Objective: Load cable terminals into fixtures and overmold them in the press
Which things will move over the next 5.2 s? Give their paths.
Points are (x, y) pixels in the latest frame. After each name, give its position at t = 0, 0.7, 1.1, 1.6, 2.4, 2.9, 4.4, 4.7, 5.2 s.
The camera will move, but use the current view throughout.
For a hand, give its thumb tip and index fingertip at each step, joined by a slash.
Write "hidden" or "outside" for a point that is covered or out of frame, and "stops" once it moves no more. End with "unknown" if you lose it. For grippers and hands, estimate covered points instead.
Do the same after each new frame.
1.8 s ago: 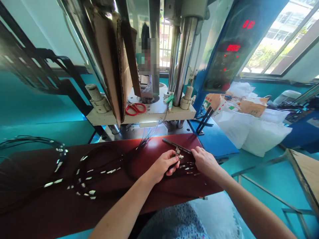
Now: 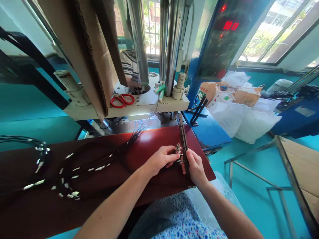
long metal fixture bar: (183, 143) (182, 143) (181, 143) (181, 143) (180, 144) (181, 144) (180, 144) (179, 145) (177, 146)
left hand: (182, 155)/(180, 158) (184, 157)/(179, 157) (181, 150)/(179, 154) (177, 148)/(174, 152) (180, 155)/(178, 156) (174, 145)/(172, 149) (172, 141)/(170, 144) (174, 142)/(170, 149) (173, 141)/(172, 148)
right hand: (187, 151)/(183, 157) (186, 152)/(183, 143) (185, 152)/(182, 142) (186, 152)/(184, 143) (185, 153)/(182, 144) (186, 151)/(183, 142) (184, 152)/(182, 144) (184, 153)/(182, 144) (181, 154)/(179, 144)

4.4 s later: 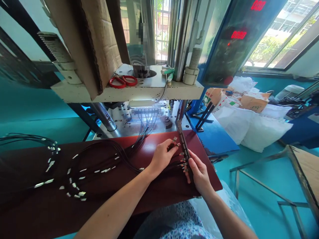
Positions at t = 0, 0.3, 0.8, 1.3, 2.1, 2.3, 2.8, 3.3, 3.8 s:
black cable bundle with metal terminals: (131, 165) (131, 165) (129, 166) (127, 168) (126, 167) (124, 167) (125, 167) (120, 167) (120, 167)
long metal fixture bar: (184, 150) (184, 150) (182, 151) (183, 153) (179, 151) (177, 152) stops
left hand: (177, 147)/(175, 150) (179, 148)/(175, 155) (178, 147)/(176, 154) (168, 136)/(168, 141) (173, 145)/(171, 150) (171, 145)/(168, 150) (170, 145)/(169, 149) (167, 140)/(166, 146) (169, 143)/(170, 150)
right hand: (190, 159)/(186, 149) (189, 159)/(187, 149) (186, 161)/(184, 150) (188, 159)/(185, 150) (186, 162)/(183, 151) stops

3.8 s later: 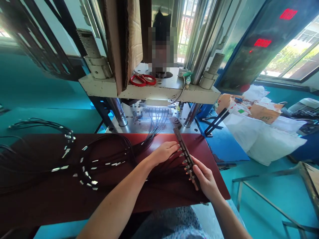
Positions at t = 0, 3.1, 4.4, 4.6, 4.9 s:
black cable bundle with metal terminals: (134, 163) (151, 174) stops
black cable bundle with molded ends: (130, 156) (149, 137) (178, 161) (184, 167) (190, 173)
long metal fixture bar: hidden (171, 117) (194, 154) stops
clear plastic molding runner: hidden hidden (190, 129) (197, 135) (208, 143)
left hand: (180, 145)/(180, 152) (160, 125)/(165, 130) (189, 155)/(188, 159) (195, 161)/(192, 166) (201, 173)/(194, 178)
right hand: (193, 166)/(189, 156) (175, 101)/(173, 106) (215, 166)/(213, 165) (215, 153)/(212, 147) (223, 139)/(220, 143)

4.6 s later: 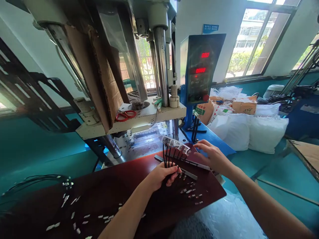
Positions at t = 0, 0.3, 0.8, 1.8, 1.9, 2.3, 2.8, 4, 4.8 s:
black cable bundle with molded ends: (168, 174) (174, 177) (167, 169) (50, 164) (82, 167) (140, 164) (151, 162) outside (55, 172)
long metal fixture bar: (183, 171) (183, 171) (183, 171) (183, 171) (183, 171) (183, 171) (183, 171) (183, 171) (178, 167)
clear plastic molding runner: (176, 144) (186, 148) hidden hidden hidden hidden hidden hidden hidden
left hand: (179, 167)/(180, 173) (185, 175)/(184, 182) (176, 165)/(177, 170) (56, 145)/(65, 147) (85, 152)/(92, 154) (147, 154)/(150, 155) (157, 157)/(159, 157) outside (28, 177)/(24, 178)
right hand: (194, 155)/(192, 151) (194, 141)/(195, 145) (225, 182)/(219, 174) unknown

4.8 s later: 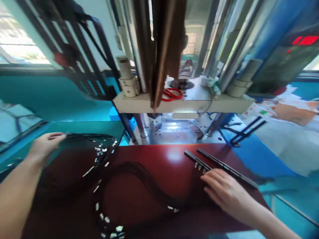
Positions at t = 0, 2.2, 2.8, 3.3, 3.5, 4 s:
black cable bundle with metal terminals: (147, 183) (163, 142) (164, 143) stops
black cable bundle with molded ends: (92, 139) (100, 134) stops
left hand: (70, 136)/(67, 136) (179, 132)/(179, 135) unknown

